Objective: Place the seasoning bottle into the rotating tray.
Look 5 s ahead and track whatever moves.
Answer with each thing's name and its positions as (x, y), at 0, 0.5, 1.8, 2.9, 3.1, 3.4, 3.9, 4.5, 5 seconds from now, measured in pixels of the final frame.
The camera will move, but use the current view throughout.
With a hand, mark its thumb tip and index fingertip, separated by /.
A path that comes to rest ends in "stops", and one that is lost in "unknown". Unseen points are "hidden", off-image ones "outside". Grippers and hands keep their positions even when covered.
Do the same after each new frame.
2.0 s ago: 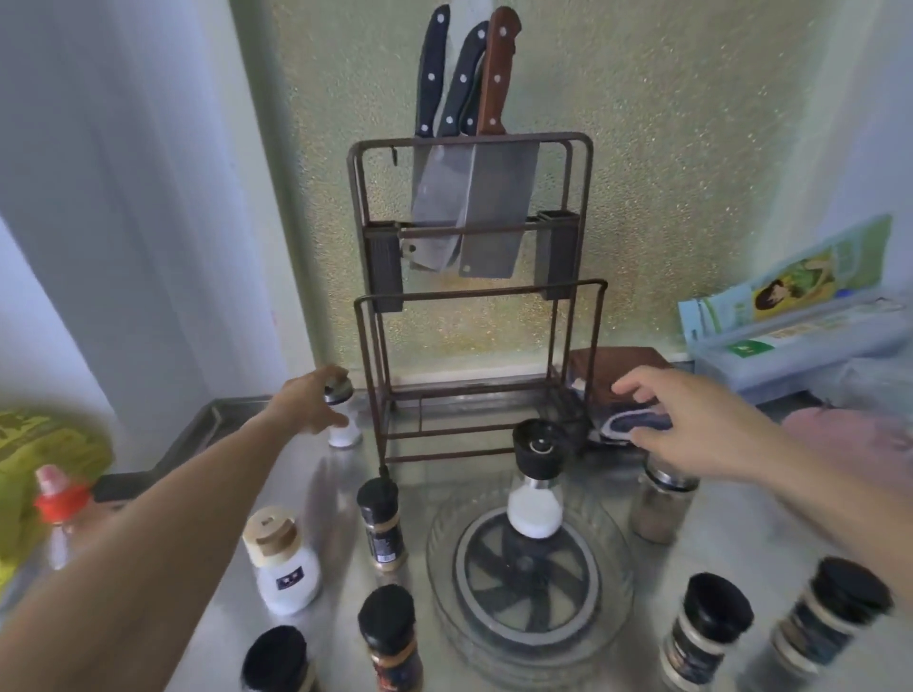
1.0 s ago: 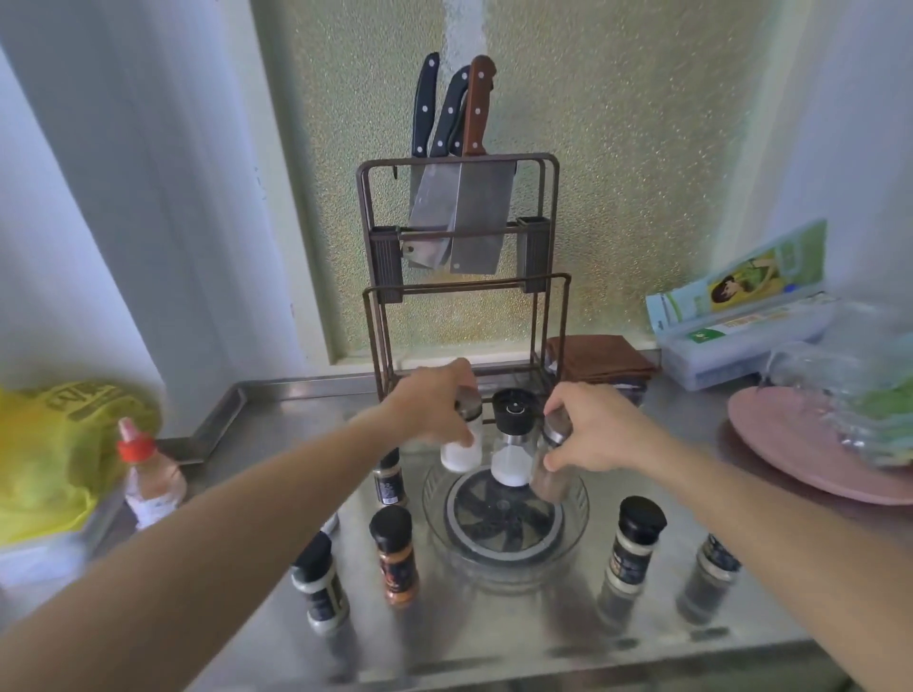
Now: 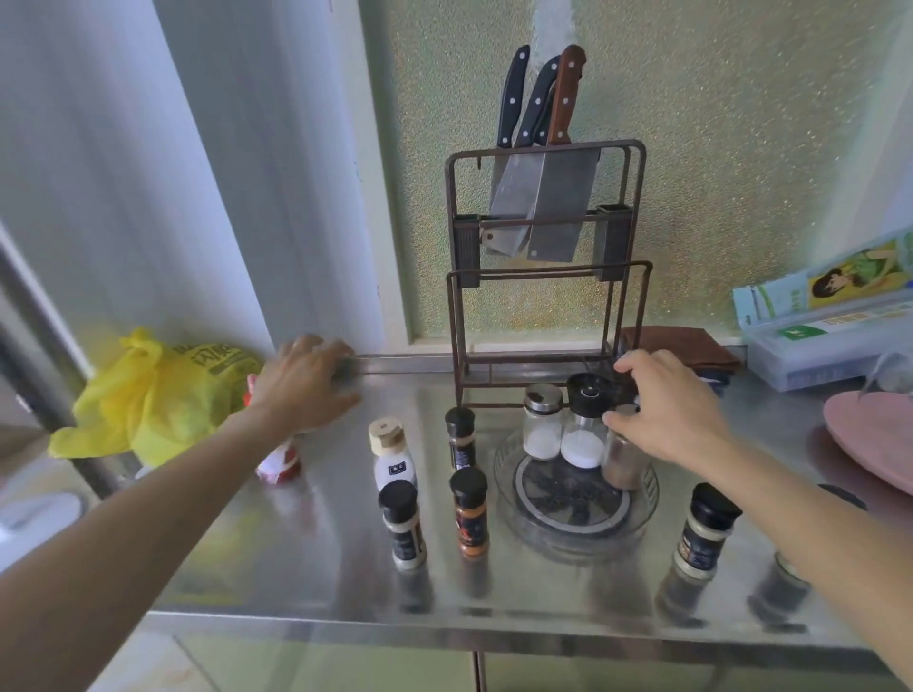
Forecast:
steel-lidded glass shaker of brown seasoning: (625, 449) (640, 474) stops
squeeze bottle with red nozzle: (274, 449) (267, 443) (516, 424) (562, 424) stops
white bottle with beige cap: (391, 458) (391, 458) (565, 455) (521, 478) stops
black-capped spice jar: (461, 439) (461, 439) (461, 439) (461, 439) (463, 411) (534, 397) (567, 475) (558, 500) (540, 498)
black-capped spice jar: (703, 532) (703, 532) (703, 532) (703, 532) (703, 532) (708, 537) (633, 483) (602, 511) (600, 512)
left hand: (361, 395)/(349, 352) (276, 432)/(269, 383) (524, 414)/(538, 393) (466, 443)/(468, 410) (470, 416)/(466, 385) (542, 404)/(539, 364) (571, 477)/(569, 431) (563, 512)/(577, 455) (535, 485)/(540, 430)
right hand: (600, 419)/(615, 364) (401, 422)/(399, 392) (559, 449)/(565, 402) (635, 452)/(630, 431) (667, 480)/(683, 452) (695, 525)/(688, 491) (623, 471)/(620, 429) (587, 502)/(589, 446) (820, 544)/(796, 502)

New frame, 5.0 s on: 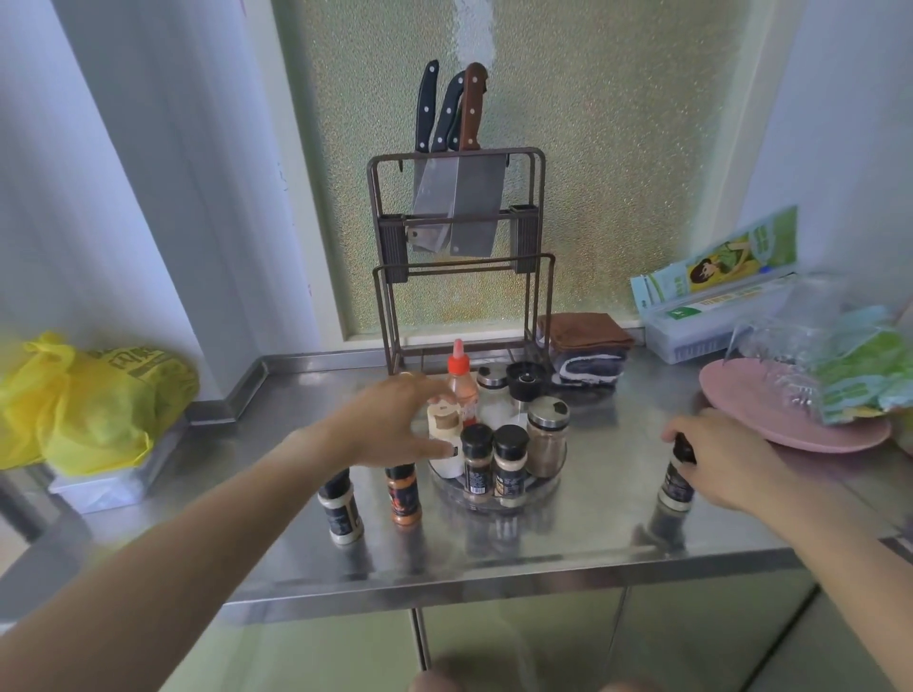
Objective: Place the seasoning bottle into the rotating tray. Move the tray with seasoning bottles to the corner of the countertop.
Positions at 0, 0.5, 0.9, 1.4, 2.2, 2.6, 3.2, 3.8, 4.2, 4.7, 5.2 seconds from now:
clear round rotating tray: (498, 477) (498, 477) (498, 477) (498, 477) (498, 477) (498, 477) (498, 477) (493, 476) (496, 478) (378, 457) (301, 408)
salt grinder with black top: (525, 392) (525, 392) (525, 392) (525, 392) (525, 392) (525, 392) (525, 392) (524, 384) (522, 382) (394, 352) (299, 320)
steel-lidded glass shaker of white seasoning: (492, 395) (492, 395) (492, 395) (492, 395) (492, 395) (492, 395) (492, 395) (491, 378) (488, 376) (357, 349) (268, 323)
steel-lidded glass shaker of brown seasoning: (546, 437) (546, 437) (546, 437) (546, 437) (546, 437) (546, 437) (546, 437) (548, 434) (546, 428) (428, 395) (332, 348)
squeeze bottle with red nozzle: (461, 388) (461, 388) (461, 388) (461, 388) (461, 388) (461, 388) (461, 388) (457, 372) (453, 367) (312, 348) (231, 323)
white bottle with beige cap: (445, 438) (445, 438) (445, 438) (445, 438) (445, 438) (445, 438) (445, 438) (439, 429) (440, 431) (316, 417) (247, 384)
black-capped spice jar: (478, 462) (478, 462) (478, 462) (478, 462) (478, 462) (478, 462) (478, 462) (462, 458) (464, 458) (349, 442) (281, 397)
black-capped spice jar: (509, 465) (501, 465) (489, 466) (489, 466) (489, 467) (489, 467) (489, 467) (491, 467) (495, 465) (381, 442) (307, 390)
black-capped spice jar: (680, 474) (544, 431) (523, 462) (522, 461) (522, 460) (522, 460) (522, 460) (524, 460) (527, 457) (414, 430) (329, 376)
black-capped jar of orange spice: (404, 491) (404, 491) (404, 491) (404, 491) (497, 356) (501, 401) (498, 418) (503, 419) (504, 418) (387, 395) (305, 355)
black-capped spice jar: (340, 507) (340, 507) (340, 507) (340, 507) (443, 346) (474, 395) (478, 407) (479, 409) (480, 410) (360, 390) (280, 357)
left hand: (453, 447)/(458, 401) (504, 461)/(506, 424) (476, 474)/(493, 432) (385, 431)/(401, 395) (458, 348)/(449, 310) (480, 406)/(475, 377) (450, 373)/(455, 372) (437, 471)/(438, 446) (432, 471)/(438, 439) (316, 464)/(325, 431) (254, 428)/(253, 404)
right hand: (680, 473)/(665, 443) (538, 424)/(545, 385) (514, 452)/(511, 418) (422, 453)/(419, 417) (488, 344)/(489, 315) (499, 395)/(497, 369) (535, 391)/(535, 386) (544, 482)/(551, 452) (551, 472)/(546, 449) (435, 438)/(429, 420) (349, 379)/(338, 368)

